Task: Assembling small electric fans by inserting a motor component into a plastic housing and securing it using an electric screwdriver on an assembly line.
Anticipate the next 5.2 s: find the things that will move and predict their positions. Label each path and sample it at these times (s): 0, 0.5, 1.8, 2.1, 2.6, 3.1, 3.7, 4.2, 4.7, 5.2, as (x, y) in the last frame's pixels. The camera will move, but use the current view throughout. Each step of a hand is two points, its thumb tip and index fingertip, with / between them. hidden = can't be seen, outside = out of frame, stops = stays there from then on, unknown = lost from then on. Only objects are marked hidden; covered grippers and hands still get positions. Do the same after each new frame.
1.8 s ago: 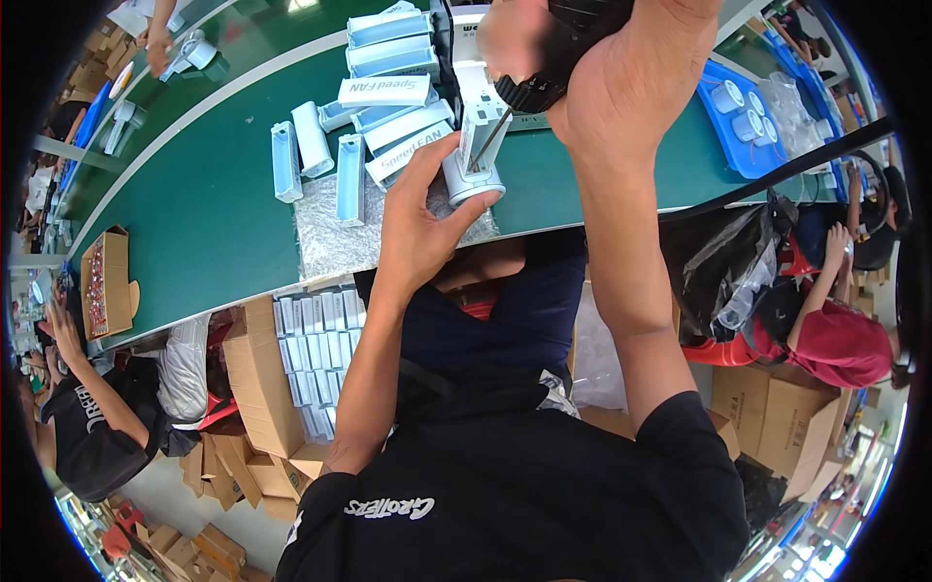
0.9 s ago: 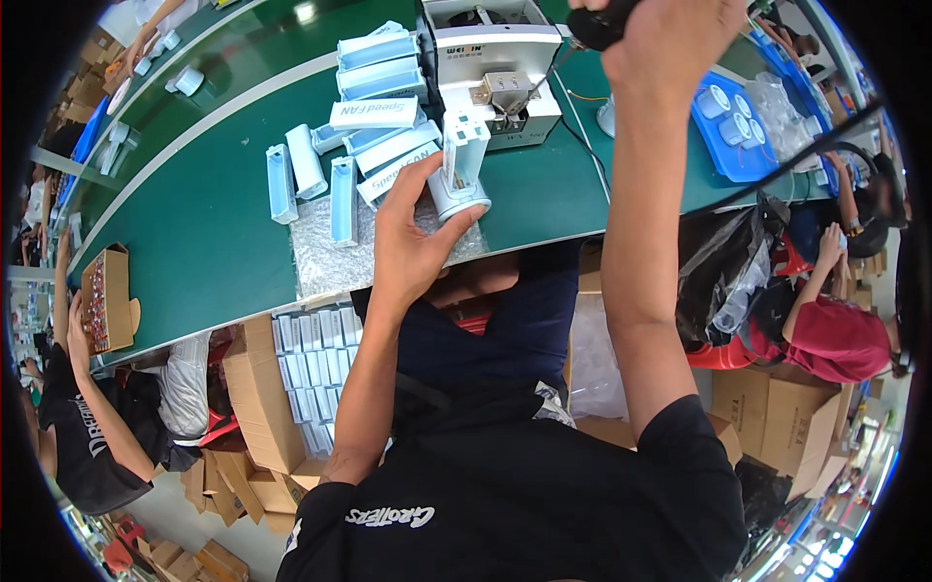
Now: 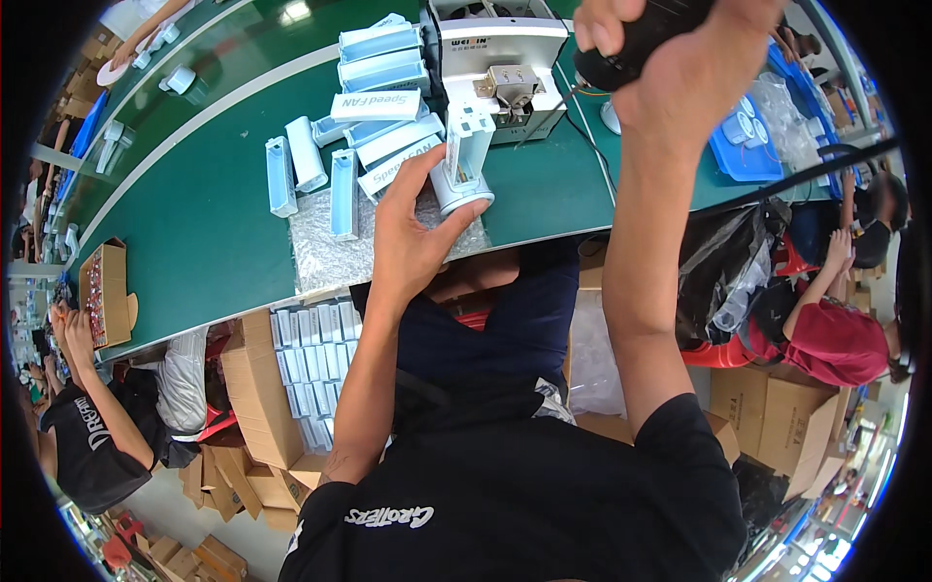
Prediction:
black electric screwdriver: (641, 36) (543, 54) (643, 21) (730, 97) outside outside outside stops
light blue assembled fan: (465, 160) (462, 156) (477, 163) (471, 170) (190, 96) (222, 59) stops
light blue fan handle housing: (280, 176) (280, 176) (280, 176) (280, 176) (280, 176) (280, 176) (237, 212) (388, 238) (375, 212) (387, 225)
round light blue fan motor head: (612, 116) (612, 116) (612, 116) (612, 116) (612, 116) (612, 116) (612, 116) (632, 113) (548, 218) (538, 203)
left hand: (482, 208)/(450, 153) (480, 206)/(447, 151) (488, 209)/(456, 155) (495, 215)/(462, 155) (206, 108)/(231, 106) (247, 63)/(256, 75) (237, 218)/(235, 207) (395, 262)/(386, 220) (388, 239)/(363, 199) (396, 250)/(376, 210)

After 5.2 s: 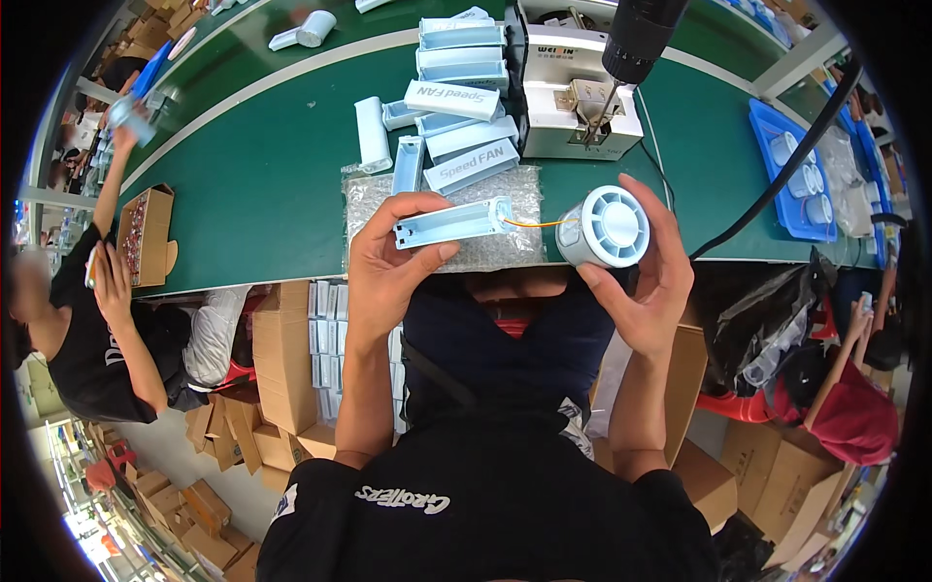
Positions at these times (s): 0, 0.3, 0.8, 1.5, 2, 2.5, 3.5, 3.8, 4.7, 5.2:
black electric screwdriver: (641, 32) (641, 32) (641, 32) (641, 32) (641, 32) (641, 32) (641, 32) (641, 32) (749, 80) (673, 35)
light blue fan handle housing: (453, 223) (451, 222) (455, 226) (529, 160) (558, 148) (570, 146) (566, 171) (572, 182) (529, 161) (531, 161)
round light blue fan motor head: (604, 228) (603, 227) (596, 217) (534, 209) (524, 190) (534, 194) (534, 196) (540, 210) (519, 205) (520, 206)
left hand: (455, 248)/(442, 204) (452, 247)/(441, 206) (452, 251)/(453, 207) (499, 187)/(538, 171) (526, 220)/(486, 130) (547, 224)/(531, 157) (545, 226)/(534, 157) (555, 233)/(543, 166) (538, 224)/(512, 169) (540, 225)/(512, 170)
right hand: (580, 266)/(627, 178) (584, 264)/(621, 178) (576, 251)/(606, 178) (509, 231)/(549, 181) (528, 176)/(542, 130) (554, 179)/(553, 127) (554, 192)/(550, 150) (561, 204)/(565, 158) unknown

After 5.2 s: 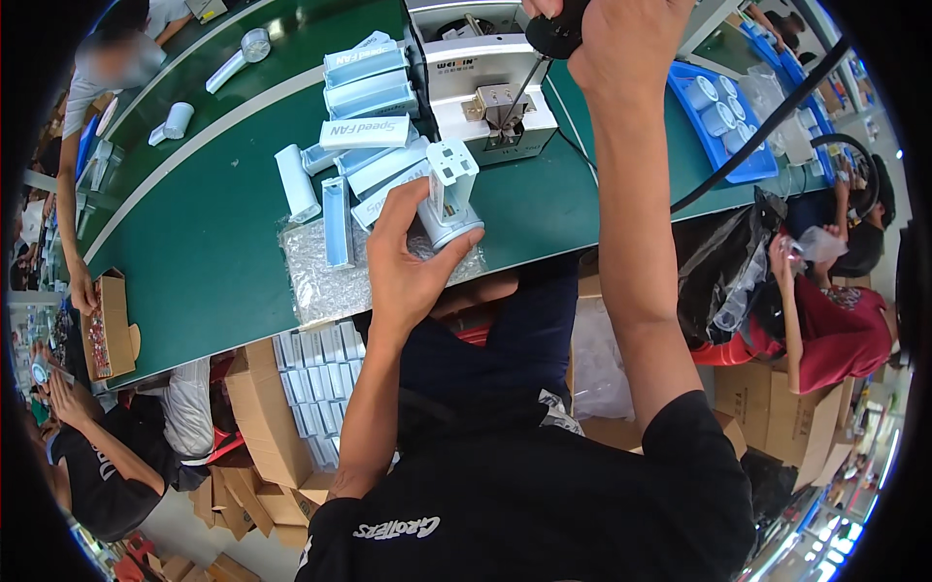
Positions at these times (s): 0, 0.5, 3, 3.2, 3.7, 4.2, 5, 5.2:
black electric screwdriver: (561, 26) (649, 54) (565, 89) (558, 90) (523, 103) (597, 29) (640, 64) (633, 82)
left hand: (475, 236)/(436, 188) (479, 233)/(442, 176) (481, 231)/(446, 180) (480, 233)/(445, 181) (483, 230)/(450, 173) (477, 229)/(441, 179) stops

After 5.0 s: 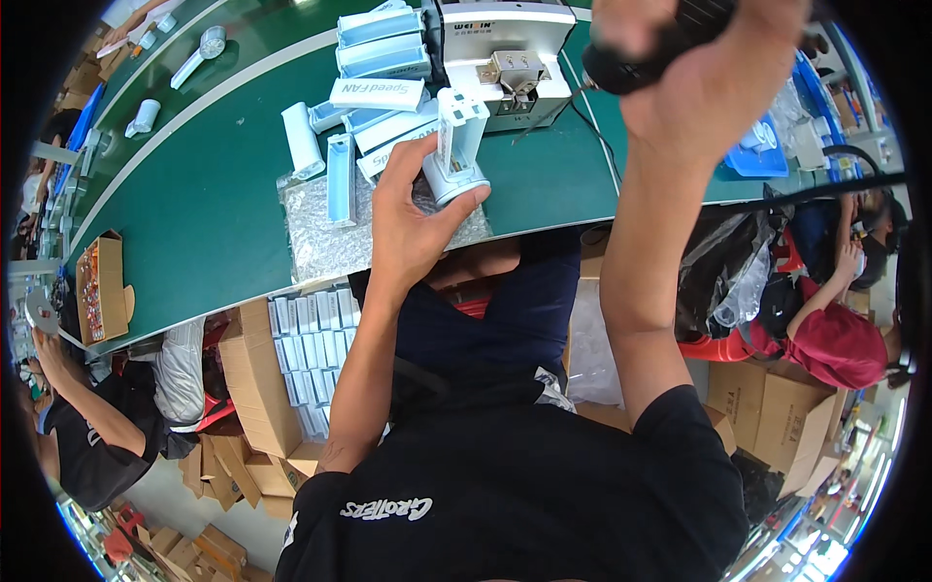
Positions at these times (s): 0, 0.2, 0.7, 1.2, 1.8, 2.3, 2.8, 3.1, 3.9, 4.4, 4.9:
black electric screwdriver: (663, 41) (655, 55) (529, 54) (485, 59) (792, 92) outside outside stops
light blue fan handle housing: (460, 128) (461, 126) (458, 127) (461, 124) (463, 157) (213, 48) (210, 60) stops
round light blue fan motor head: (456, 178) (458, 177) (458, 180) (462, 173) (453, 215) (248, 50) (243, 35) stops
round light blue fan motor head: hidden hidden hidden hidden hidden hidden hidden hidden (750, 136) (704, 98) (704, 98)
round light blue fan motor head: hidden hidden hidden hidden hidden hidden hidden hidden (689, 106) (584, 166) (586, 151)
round light blue fan motor head: hidden hidden hidden hidden hidden hidden hidden hidden (710, 119) (627, 138) (617, 123)
left hand: (488, 194)/(452, 142) (487, 193)/(450, 141) (486, 193)/(449, 142) (485, 190)/(449, 138) (492, 217)/(447, 155) (240, 39)/(255, 43) (250, 82)/(255, 73) (256, 82)/(261, 75) (259, 86)/(265, 78) (243, 83)/(249, 73) (399, 210)/(403, 183)

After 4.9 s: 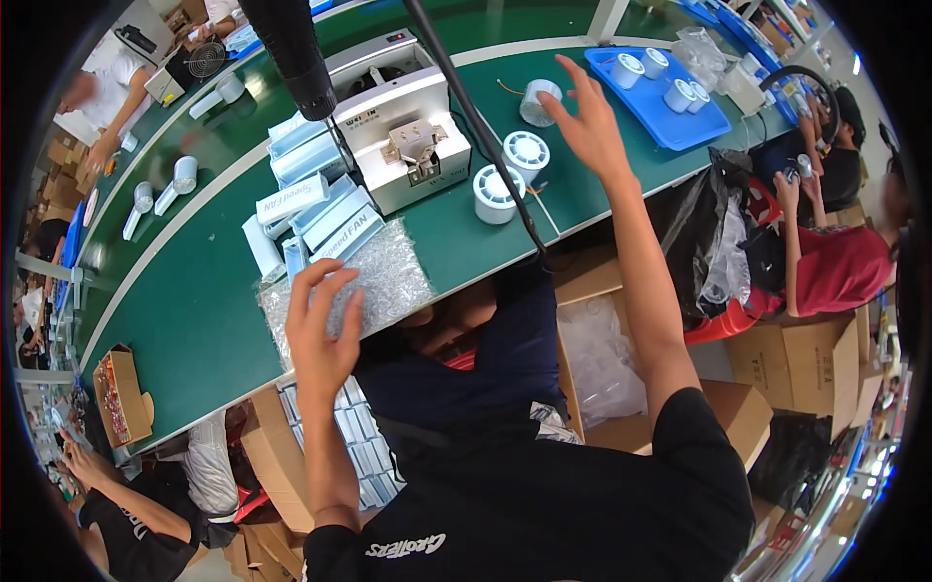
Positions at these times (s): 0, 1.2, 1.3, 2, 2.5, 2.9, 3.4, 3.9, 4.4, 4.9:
light blue fan handle housing: (347, 237) (347, 237) (347, 237) (347, 237) (347, 237) (347, 237) (354, 230) (318, 269) (326, 270) (360, 215)
round light blue fan motor head: (540, 102) (502, 162) (503, 164) (722, 211) (385, 291) (386, 253) (422, 254) (434, 311) (424, 315) (398, 274)
left hand: (353, 296)/(348, 273) (336, 427)/(342, 365) (339, 420)/(339, 355) (352, 404)/(320, 319) (291, 382)/(220, 307) (318, 270)/(295, 234) (342, 248)/(334, 235) (292, 249)/(323, 235) (296, 254)/(325, 239) (383, 218)/(373, 200)
right hand: (540, 99)/(557, 66) (562, 130)/(566, 105) (562, 132)/(569, 108) (772, 257)/(727, 154) (445, 308)/(431, 238) (422, 274)/(422, 206) (469, 258)/(457, 212) (449, 334)/(437, 264) (429, 334)/(423, 274) (408, 296)/(415, 233)

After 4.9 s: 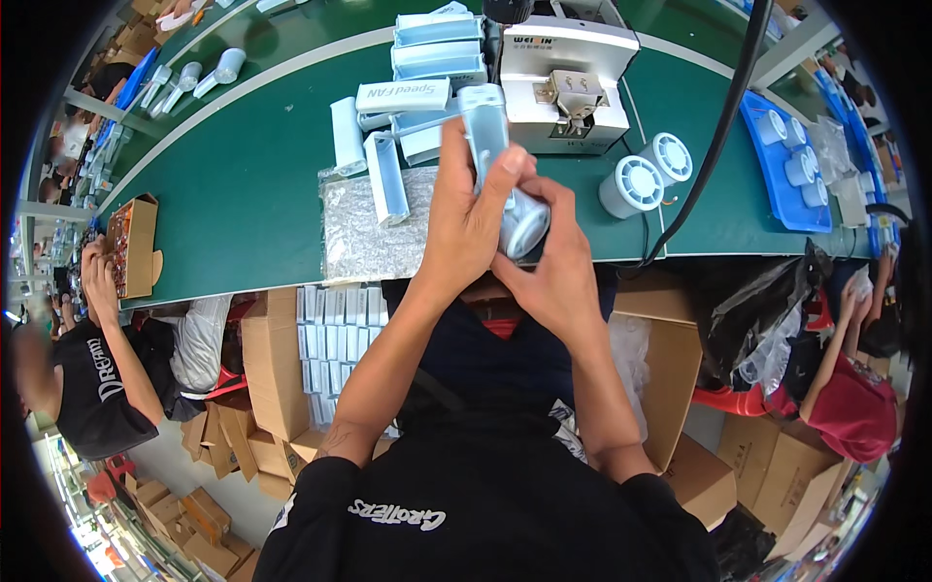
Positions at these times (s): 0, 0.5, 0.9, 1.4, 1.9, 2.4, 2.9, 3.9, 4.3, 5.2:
black electric screwdriver: (507, 9) hidden hidden hidden hidden hidden hidden hidden hidden (702, 25)
light blue fan handle housing: (488, 138) (567, 161) (559, 175) (553, 180) (553, 190) (550, 211) (551, 196) (534, 194) (542, 178) (524, 184)
round light blue fan motor head: (521, 226) (529, 217) (509, 214) (510, 215) (509, 218) (504, 220) (506, 217) (504, 216) (506, 215) (511, 224)
left hand: (517, 154)/(506, 129) (553, 240)/(527, 167) (529, 247)/(516, 169) (531, 248)/(514, 167) (530, 251)/(515, 168) (527, 249)/(518, 171) (528, 249)/(517, 169) (520, 248)/(510, 173) (527, 237)/(519, 173) (521, 245)/(507, 176)
right hand: (498, 246)/(536, 183) (542, 189)/(543, 143) (540, 210)/(546, 155) (533, 204)/(535, 144) (537, 213)/(534, 153) (537, 219)/(533, 173) (542, 215)/(540, 160) (524, 220)/(522, 162) (548, 225)/(554, 151) unknown

